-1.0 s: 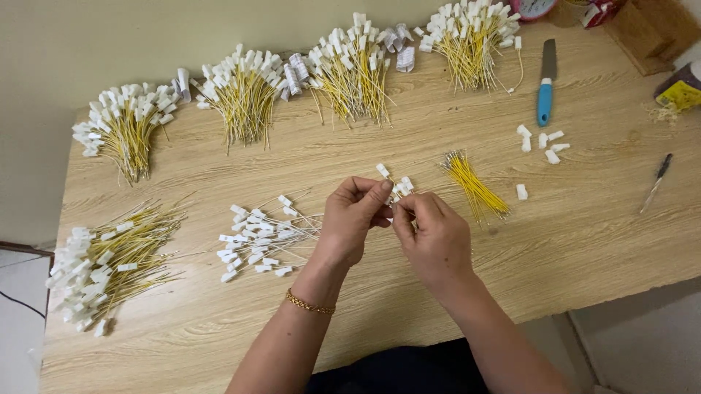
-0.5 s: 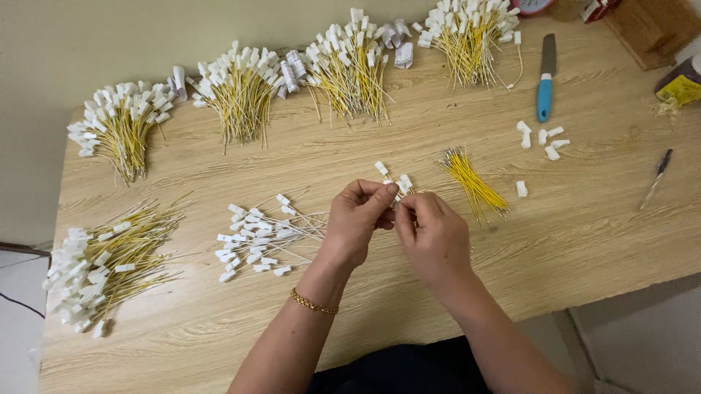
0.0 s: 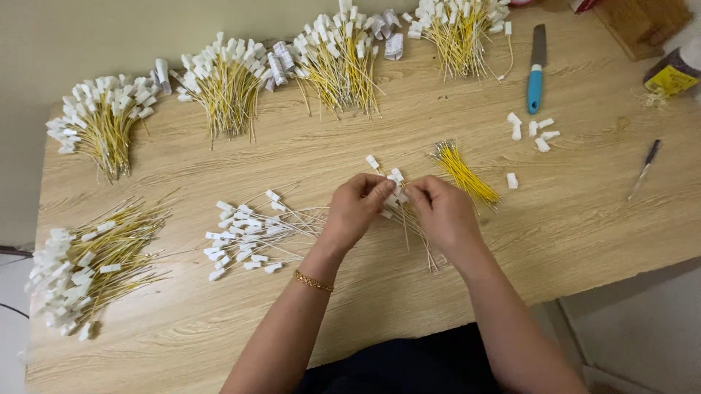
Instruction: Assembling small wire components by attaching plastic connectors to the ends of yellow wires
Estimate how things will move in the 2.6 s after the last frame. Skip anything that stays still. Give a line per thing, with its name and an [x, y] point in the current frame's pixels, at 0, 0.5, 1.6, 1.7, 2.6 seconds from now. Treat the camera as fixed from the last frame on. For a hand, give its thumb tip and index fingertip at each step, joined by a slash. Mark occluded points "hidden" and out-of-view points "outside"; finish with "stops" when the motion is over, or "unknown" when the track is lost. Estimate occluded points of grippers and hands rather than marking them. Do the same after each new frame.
small bunch of wires with white connectors: [403, 210] [402, 192] [394, 193] [393, 193] [403, 181]
wire pair with white connector: [378, 169] [378, 169] [351, 175] [349, 180] [331, 153]
left hand: [395, 181]/[388, 184] [378, 211]/[379, 202] [353, 165]/[348, 180] [334, 160]/[353, 175] [315, 139]/[333, 130]
right hand: [407, 193]/[408, 194] [396, 210]/[417, 179] [397, 207]/[406, 206] [397, 200]/[402, 205] [400, 178]/[389, 188]

